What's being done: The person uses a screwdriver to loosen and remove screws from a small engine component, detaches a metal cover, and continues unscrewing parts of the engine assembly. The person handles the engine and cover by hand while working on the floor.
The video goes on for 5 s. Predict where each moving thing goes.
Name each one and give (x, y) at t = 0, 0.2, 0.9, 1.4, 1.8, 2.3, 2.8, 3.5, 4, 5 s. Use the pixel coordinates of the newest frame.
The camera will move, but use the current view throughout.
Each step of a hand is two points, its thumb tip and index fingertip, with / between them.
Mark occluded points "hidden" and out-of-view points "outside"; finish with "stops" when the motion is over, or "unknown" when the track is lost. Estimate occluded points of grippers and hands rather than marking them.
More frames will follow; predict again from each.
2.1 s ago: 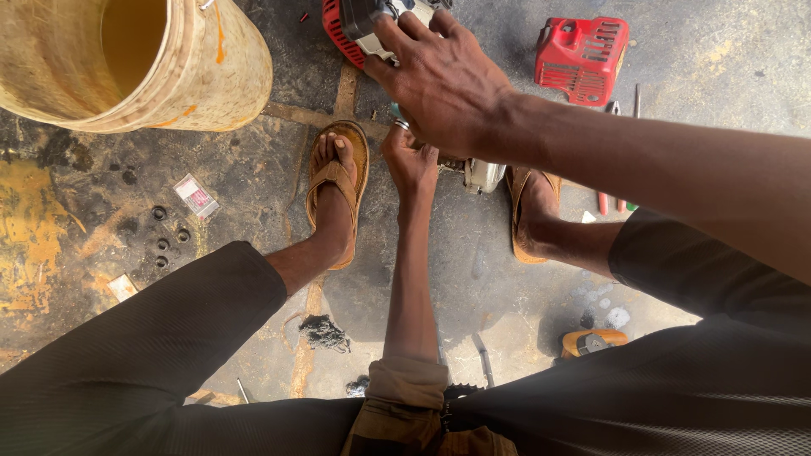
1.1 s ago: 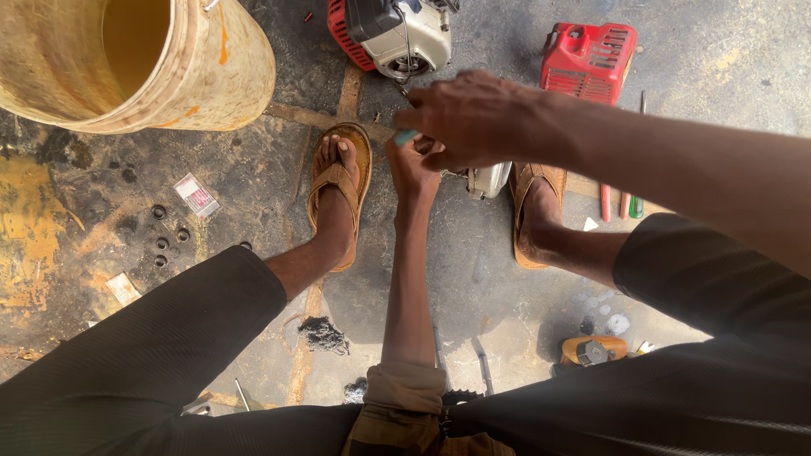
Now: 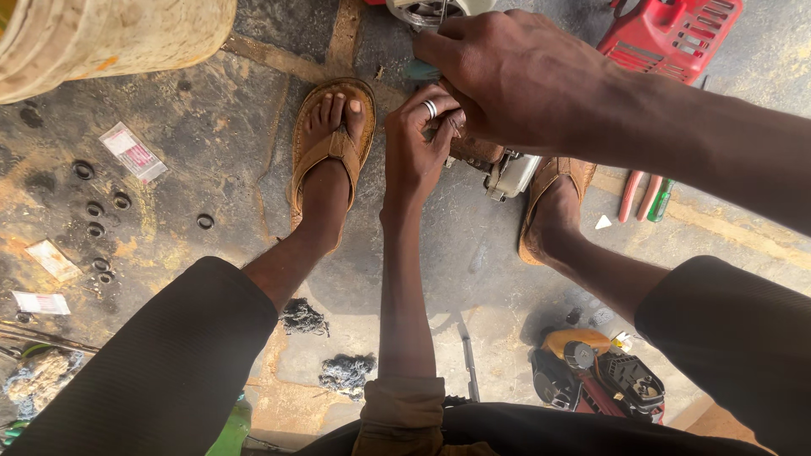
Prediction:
teal T-handle screwdriver: (422, 70) (415, 77) (409, 134) hidden hidden hidden hidden hidden hidden hidden
left hand: (460, 112)/(465, 106) (455, 111)/(457, 104) (450, 127)/(440, 120) (501, 156)/(447, 110) (500, 148)/(451, 102) (497, 148)/(455, 109) (483, 148)/(452, 112) (472, 156)/(450, 127) (474, 158)/(458, 136) (467, 149)/(461, 136)
right hand: (460, 114)/(442, 62) (464, 105)/(436, 64) (456, 143)/(414, 107) (462, 144)/(432, 120) (410, 160)/(397, 121) (397, 143)/(416, 143) (398, 165)/(413, 153) (398, 170)/(419, 166) (469, 136)/(491, 110) (512, 144)/(499, 125)

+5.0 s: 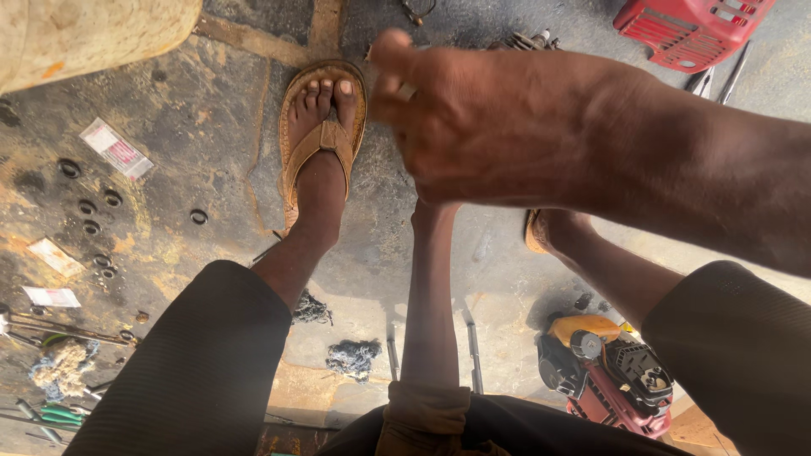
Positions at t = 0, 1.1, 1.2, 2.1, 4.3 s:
teal T-handle screwdriver: hidden hidden hidden (442, 68) (396, 88)
left hand: (470, 126)/(464, 111) (462, 101)/(453, 107) (463, 110)/(452, 111) (459, 99)/(452, 90) (461, 103)/(437, 78)
right hand: (513, 133)/(497, 112) (489, 131)/(475, 90) (469, 131)/(452, 93) unknown

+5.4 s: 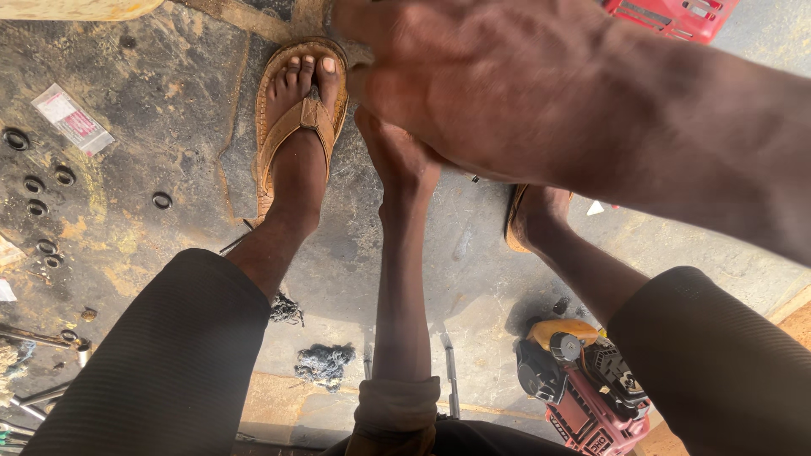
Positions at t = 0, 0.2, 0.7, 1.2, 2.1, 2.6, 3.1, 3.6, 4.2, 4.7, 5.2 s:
teal T-handle screwdriver: hidden hidden hidden hidden hidden (417, 89) hidden hidden (410, 82) (417, 99) (398, 85)
left hand: (446, 101)/(425, 96) (443, 93)/(429, 98) (437, 91)/(427, 85) (441, 95)/(430, 105) (446, 96)/(428, 114) (439, 96)/(424, 118) (445, 95)/(428, 117) (443, 94)/(426, 98) (406, 84)/(422, 91) (442, 86)/(431, 97) (438, 91)/(420, 116)
right hand: (395, 67)/(393, 31) (409, 73)/(408, 41) (426, 85)/(421, 64) (443, 99)/(428, 78) (424, 99)/(418, 82) (429, 97)/(426, 76) (451, 86)/(441, 66) (445, 95)/(441, 75) (448, 92)/(447, 71) (436, 87)/(437, 60) (435, 90)/(425, 67)

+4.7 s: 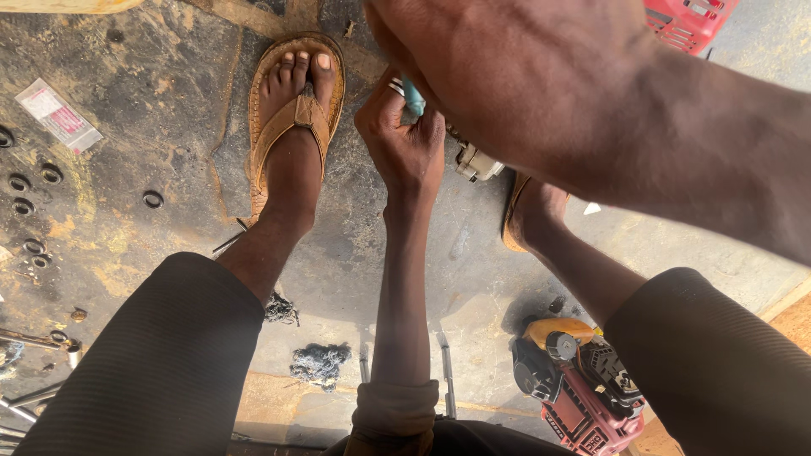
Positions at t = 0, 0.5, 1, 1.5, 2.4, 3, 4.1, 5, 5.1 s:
teal T-handle screwdriver: (413, 96) (394, 82) (376, 69) (358, 55) (362, 29) (368, 14) hidden (292, 115) (287, 123)
left hand: (439, 83)/(427, 94) (435, 88)/(416, 114) (454, 99)/(426, 103) (423, 75)/(404, 65) (431, 71)/(421, 84) (313, 161)/(298, 136) (309, 158)/(305, 151) (314, 144)/(321, 144) (310, 136)/(321, 137)
right hand: (433, 85)/(435, 57) (432, 88)/(422, 64) (428, 96)/(412, 66) (466, 148)/(479, 101) (547, 145)/(542, 154) (534, 151)/(537, 165) (382, 164)/(396, 64) (367, 155)/(289, 82) (364, 146)/(291, 90)

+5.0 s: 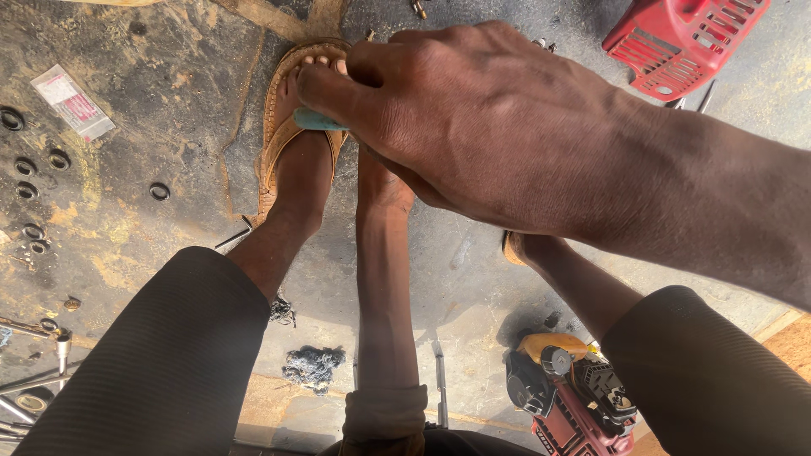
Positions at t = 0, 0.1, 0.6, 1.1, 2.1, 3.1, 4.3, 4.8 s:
teal T-handle screwdriver: (321, 120) (315, 127) (366, 105) (425, 81) hidden hidden (583, 110) (601, 147)
small silver engine block: (484, 182) (484, 182) (484, 182) (484, 182) (484, 182) (484, 182) (506, 102) (502, 106)
rusty metal muffler cover: hidden hidden hidden (402, 134) (358, 82) (346, 86) stops
left hand: (323, 147)/(329, 147) (320, 139)/(330, 141) (390, 151)/(400, 140) (366, 142)/(391, 121) (370, 78)/(327, 65) (439, 91)/(374, 53) (511, 151)/(433, 75) (506, 163)/(442, 79)
right hand: (388, 163)/(321, 88) (386, 154)/(322, 96) (352, 168)/(321, 133) (471, 132)/(452, 64) unknown

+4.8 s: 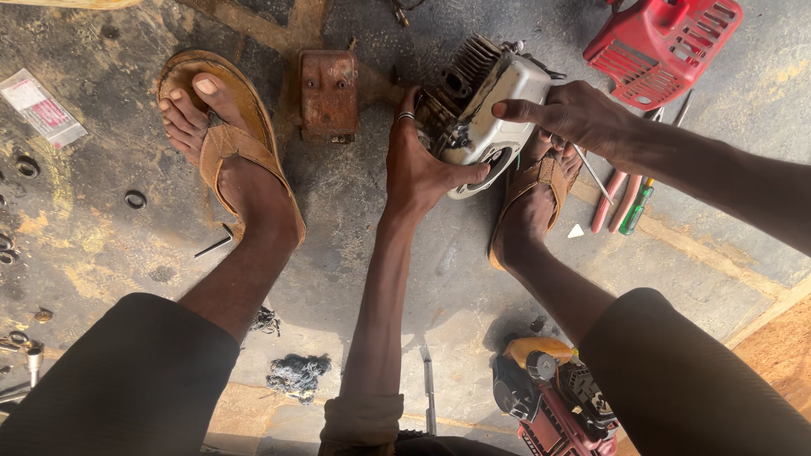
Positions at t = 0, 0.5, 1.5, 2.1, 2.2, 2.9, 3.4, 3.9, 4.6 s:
teal T-handle screwdriver: (580, 155) (556, 56) (553, 88) outside (627, 59) hidden hidden (544, 104) hidden
small silver engine block: (484, 114) (478, 88) (490, 116) (491, 117) (491, 113) (485, 122) (483, 116) (471, 119) (469, 112)
left hand: (489, 170)/(425, 86) (513, 154)/(406, 91) (516, 170)/(437, 92) (519, 178)/(442, 89) (518, 178)/(443, 88) (505, 179)/(439, 86) (505, 177)/(438, 84) (520, 169)/(422, 80) (507, 173)/(430, 75)
right hand: (506, 117)/(525, 133) (518, 135)/(531, 36) (557, 115)/(527, 59) (633, 7)/(625, 25) (574, 84)/(567, 66) (535, 150)/(532, 132) (455, 217)/(444, 167) (512, 110)/(504, 56) (484, 126)/(463, 78)

